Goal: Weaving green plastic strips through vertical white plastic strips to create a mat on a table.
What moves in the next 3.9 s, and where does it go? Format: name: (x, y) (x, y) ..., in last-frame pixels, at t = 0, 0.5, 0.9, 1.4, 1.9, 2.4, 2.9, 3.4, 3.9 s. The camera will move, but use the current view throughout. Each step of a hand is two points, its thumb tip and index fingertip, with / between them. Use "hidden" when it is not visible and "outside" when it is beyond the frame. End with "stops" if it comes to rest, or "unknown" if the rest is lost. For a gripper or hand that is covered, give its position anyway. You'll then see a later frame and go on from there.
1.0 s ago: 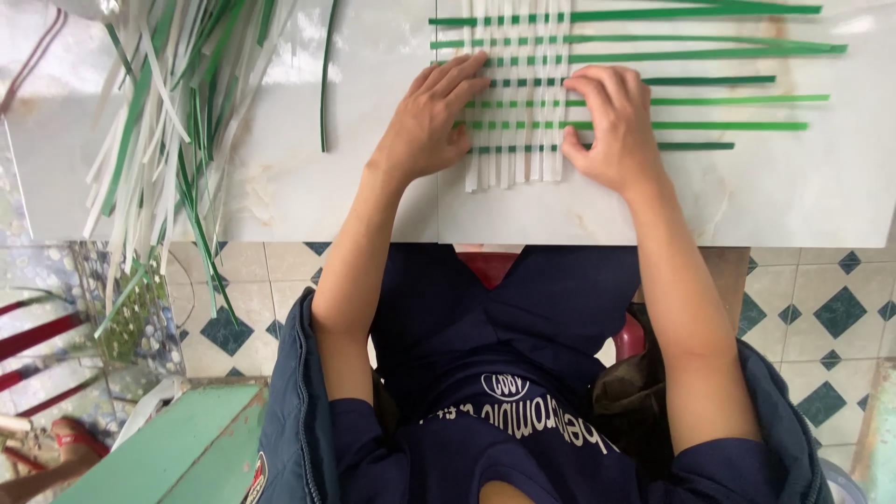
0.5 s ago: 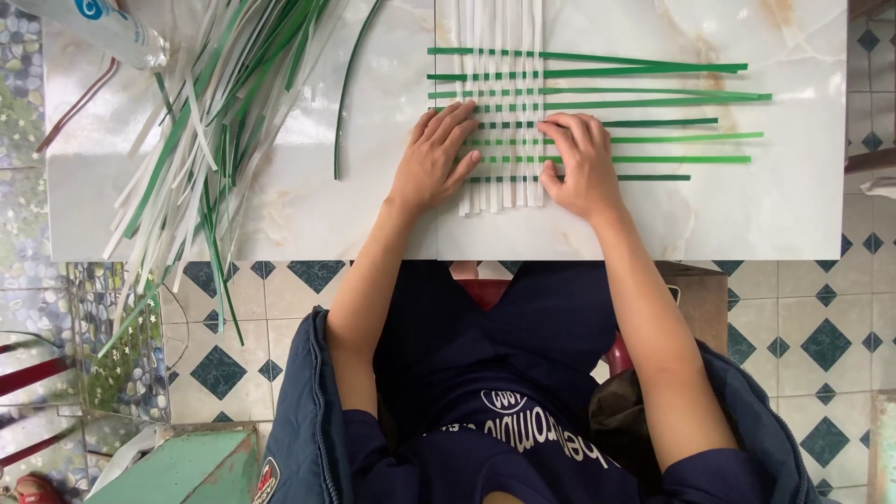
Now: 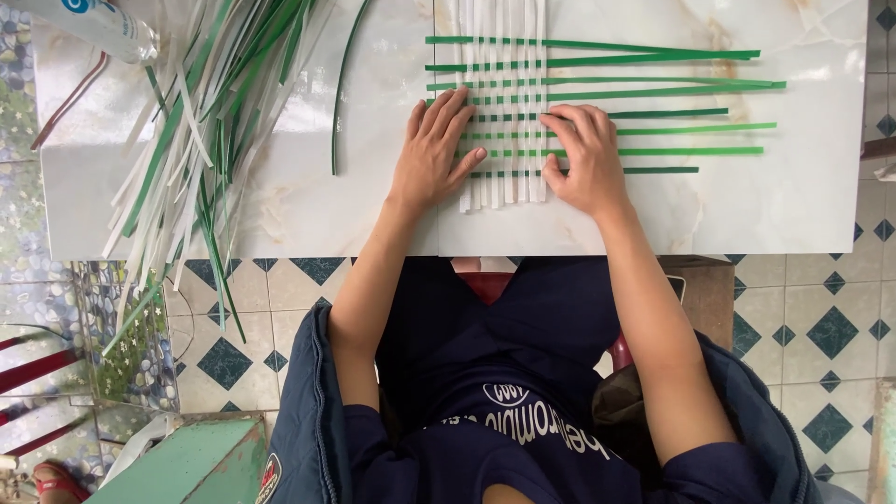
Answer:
green plastic strip: (591, 46) (591, 46) (591, 46) (586, 33) (585, 32) (586, 31) (586, 31) (586, 31) (583, 18)
left hand: (488, 149)/(474, 108) (456, 132)/(450, 81) (477, 101)/(474, 75) (497, 72)/(471, 27) (493, 71)/(468, 40) (503, 88)/(480, 46) (466, 176)/(480, 121) (464, 166)/(475, 108) (526, 70)/(486, 20)
right hand: (553, 157)/(542, 120) (559, 140)/(563, 101) (572, 77)/(578, 46) (545, 67)/(552, 33) (543, 68)/(552, 41) (533, 101)/(548, 42) (553, 175)/(549, 87) (553, 167)/(552, 83) (525, 65)/(549, 19)

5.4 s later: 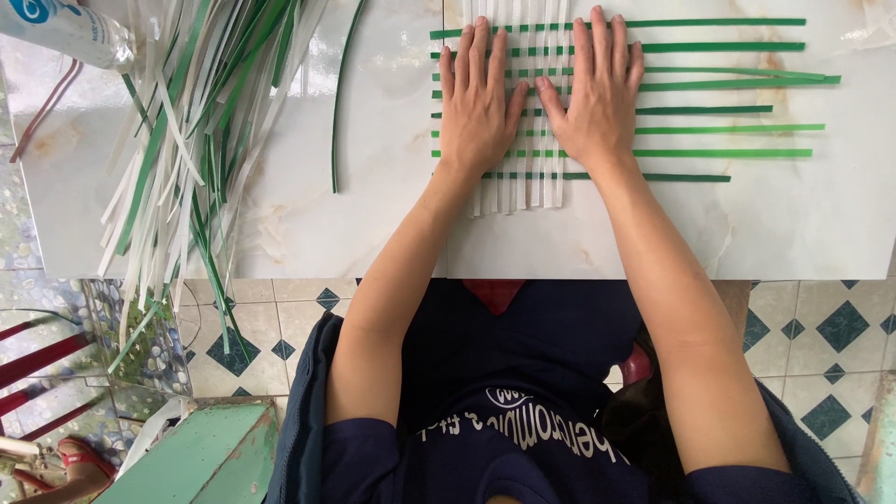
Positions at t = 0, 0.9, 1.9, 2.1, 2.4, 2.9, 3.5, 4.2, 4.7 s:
right hand: (539, 73)/(578, 19) (538, 74)/(582, 17) (536, 82)/(576, 21) (540, 69)/(577, 21) (539, 54)/(582, 21) (536, 59)/(573, 8) (537, 59)/(576, 8) (541, 59)/(571, 34) (543, 60)/(572, 38)

